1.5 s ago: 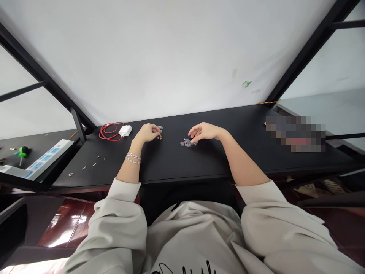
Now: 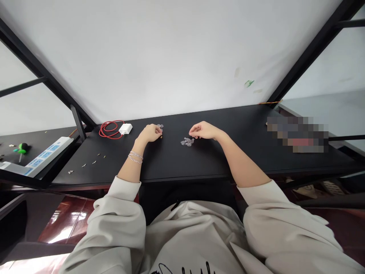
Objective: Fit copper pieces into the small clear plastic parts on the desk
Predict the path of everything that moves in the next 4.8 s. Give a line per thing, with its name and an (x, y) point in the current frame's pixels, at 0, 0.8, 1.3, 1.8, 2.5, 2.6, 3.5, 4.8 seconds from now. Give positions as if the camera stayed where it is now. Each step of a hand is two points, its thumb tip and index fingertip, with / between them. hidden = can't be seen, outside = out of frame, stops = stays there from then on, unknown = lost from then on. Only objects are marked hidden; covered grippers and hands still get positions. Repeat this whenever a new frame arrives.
small copper piece: (161, 134) (182, 134) (181, 131) (181, 133) (181, 133) (181, 133) (180, 133) (179, 130)
small clear plastic part: (190, 135) (184, 135) (183, 135) (181, 135) (182, 134) (181, 134) (180, 133) (180, 131)
left hand: (160, 135)/(162, 135) (183, 135)/(183, 135) (183, 130)/(181, 131) (180, 130)/(181, 133) (181, 134)/(181, 132) (181, 133)/(182, 131) (183, 129)/(180, 129) (183, 127)/(180, 128)
right hand: (189, 136)/(190, 136) (182, 137)/(186, 133) (183, 137)/(185, 133) (180, 139)/(183, 135) (180, 138)/(183, 134) (180, 138)/(183, 134) (177, 136)/(182, 134) (176, 129)/(183, 131)

